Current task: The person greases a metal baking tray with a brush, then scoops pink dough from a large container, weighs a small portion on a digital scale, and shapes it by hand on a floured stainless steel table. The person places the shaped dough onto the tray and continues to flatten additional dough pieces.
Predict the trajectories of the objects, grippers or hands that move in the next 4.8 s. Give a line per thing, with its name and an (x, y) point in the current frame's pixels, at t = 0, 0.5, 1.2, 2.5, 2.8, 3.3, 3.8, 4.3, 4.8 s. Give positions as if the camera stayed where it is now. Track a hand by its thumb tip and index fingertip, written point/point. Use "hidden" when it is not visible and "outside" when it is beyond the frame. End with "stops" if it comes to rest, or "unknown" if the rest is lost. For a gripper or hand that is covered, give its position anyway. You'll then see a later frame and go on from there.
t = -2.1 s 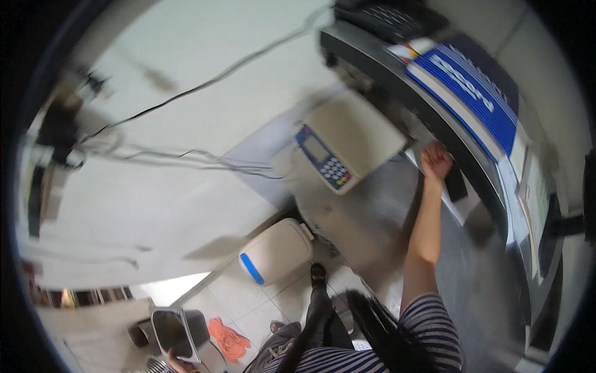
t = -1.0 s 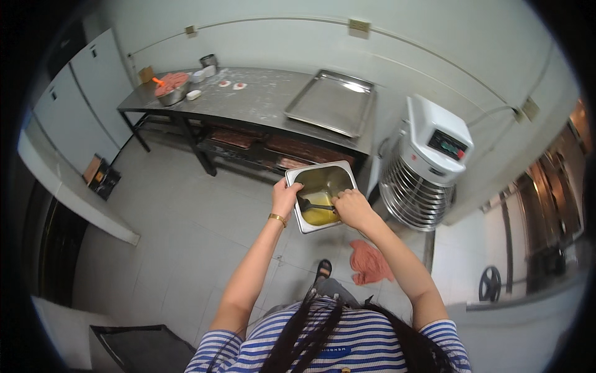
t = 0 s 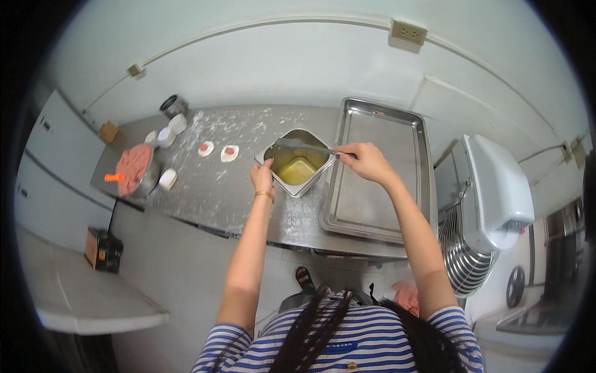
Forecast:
square steel oil container: (295, 162) (306, 148) stops
dark pastry brush: (312, 147) (368, 180) (414, 133) (384, 230) (379, 221) (373, 210) (315, 148) (333, 149) (352, 134)
left hand: (271, 158)/(268, 163) (268, 163)/(278, 170) (324, 204)/(320, 209) (329, 203)/(323, 212) stops
right hand: (341, 155)/(337, 148) (384, 191)/(380, 183) (417, 137)/(418, 138) (400, 248)/(402, 237) (390, 246)/(391, 230) (389, 227)/(388, 215) (324, 150)/(327, 150) (350, 148)/(350, 149) (375, 144)/(368, 137)

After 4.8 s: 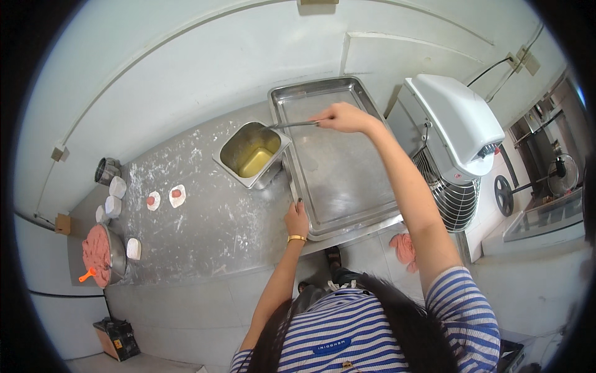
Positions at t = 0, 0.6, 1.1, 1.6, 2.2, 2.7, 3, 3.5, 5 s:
dark pastry brush: (293, 124) (343, 186) (356, 146) (371, 119) (323, 155) (320, 165) (353, 104) (330, 117) (293, 136)
right hand: (322, 125)/(312, 120) (372, 190)/(362, 177) (379, 161)/(372, 150) (375, 137)/(372, 128) (352, 162)/(339, 155) (348, 155)/(335, 150) (359, 116)/(350, 109) (347, 128)/(342, 125) (310, 144)/(305, 138)

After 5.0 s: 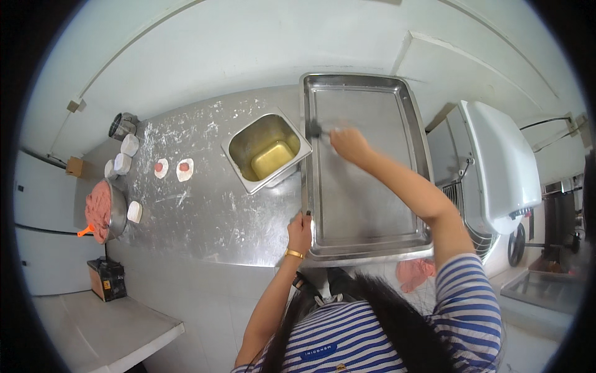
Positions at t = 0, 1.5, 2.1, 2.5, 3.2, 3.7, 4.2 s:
dark pastry brush: (322, 132) (360, 225) (414, 231) (420, 214) (358, 95) (399, 115) (404, 105)
right hand: (339, 146)/(335, 137) (391, 233)/(389, 224) (427, 241)/(425, 235) (426, 228)/(427, 230) (363, 101)/(364, 103) (394, 126)/(394, 127) (397, 112)/(398, 115)

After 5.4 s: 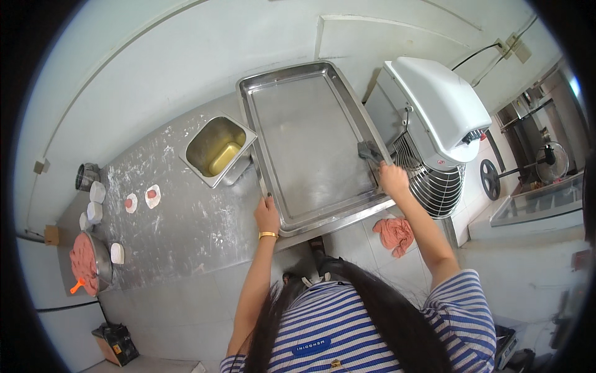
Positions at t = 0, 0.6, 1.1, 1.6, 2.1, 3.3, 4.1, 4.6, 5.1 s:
dark pastry brush: (374, 158) (297, 172) (298, 95) (276, 100) (283, 175) hidden (318, 117) (355, 117) (359, 165)
right hand: (374, 178)/(376, 171) (326, 162)/(322, 155) (303, 108)/(302, 106) (285, 103)/(286, 105) (302, 182)/(297, 174) (243, 145)/(243, 141) (351, 128)/(346, 123) (366, 124)/(368, 126) (374, 164)/(375, 165)

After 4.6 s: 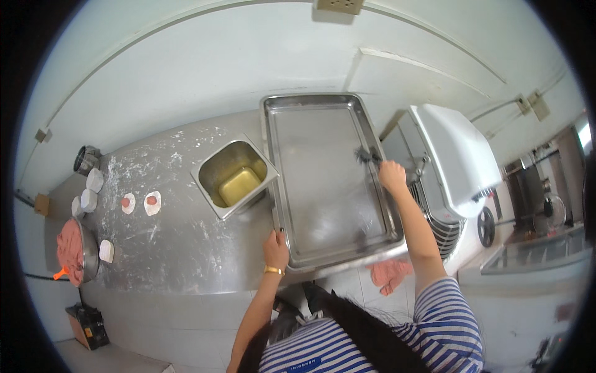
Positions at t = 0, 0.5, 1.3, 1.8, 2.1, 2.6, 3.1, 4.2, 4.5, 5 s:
square steel oil container: (235, 176) (235, 176) (235, 176) (235, 176) (235, 176) (235, 176) (235, 176) (238, 174) (371, 292) outside
dark pastry brush: (374, 159) (371, 210) (298, 207) (301, 110) (365, 126) (376, 246) (381, 222) (240, 193) (385, 306) outside
left hand: (282, 231)/(280, 239) (283, 234)/(281, 240) (283, 232)/(281, 240) (282, 236)/(280, 242) (281, 235)/(280, 240) (282, 227)/(279, 234) (284, 225)/(281, 232) (209, 177)/(209, 174) (317, 269)/(323, 255) outside
right hand: (384, 169)/(385, 171) (386, 212)/(386, 213) (320, 203)/(315, 193) (309, 115)/(311, 116) (370, 133)/(371, 134) (391, 251)/(390, 249) (392, 233)/(390, 228) (269, 205)/(264, 189) (406, 311)/(398, 305) outside

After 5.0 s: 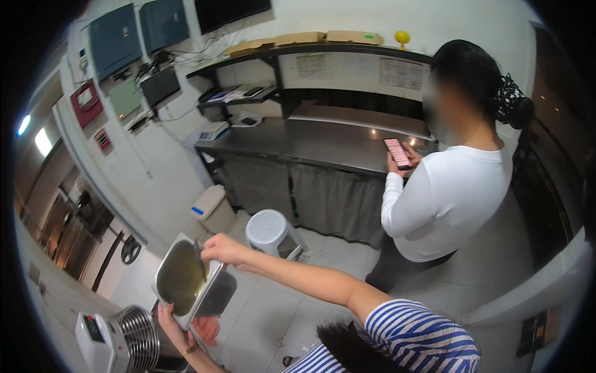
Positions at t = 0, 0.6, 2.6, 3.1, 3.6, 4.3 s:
square steel oil container: (189, 278) (311, 70) hidden hidden hidden hidden
dark pastry brush: (200, 261) (341, 48) hidden hidden hidden hidden
left hand: (168, 306)/(168, 299) (233, 208)/(235, 210) (253, 349)/(257, 349) outside unknown
right hand: (200, 258)/(208, 260) (339, 51)/(342, 51) unknown

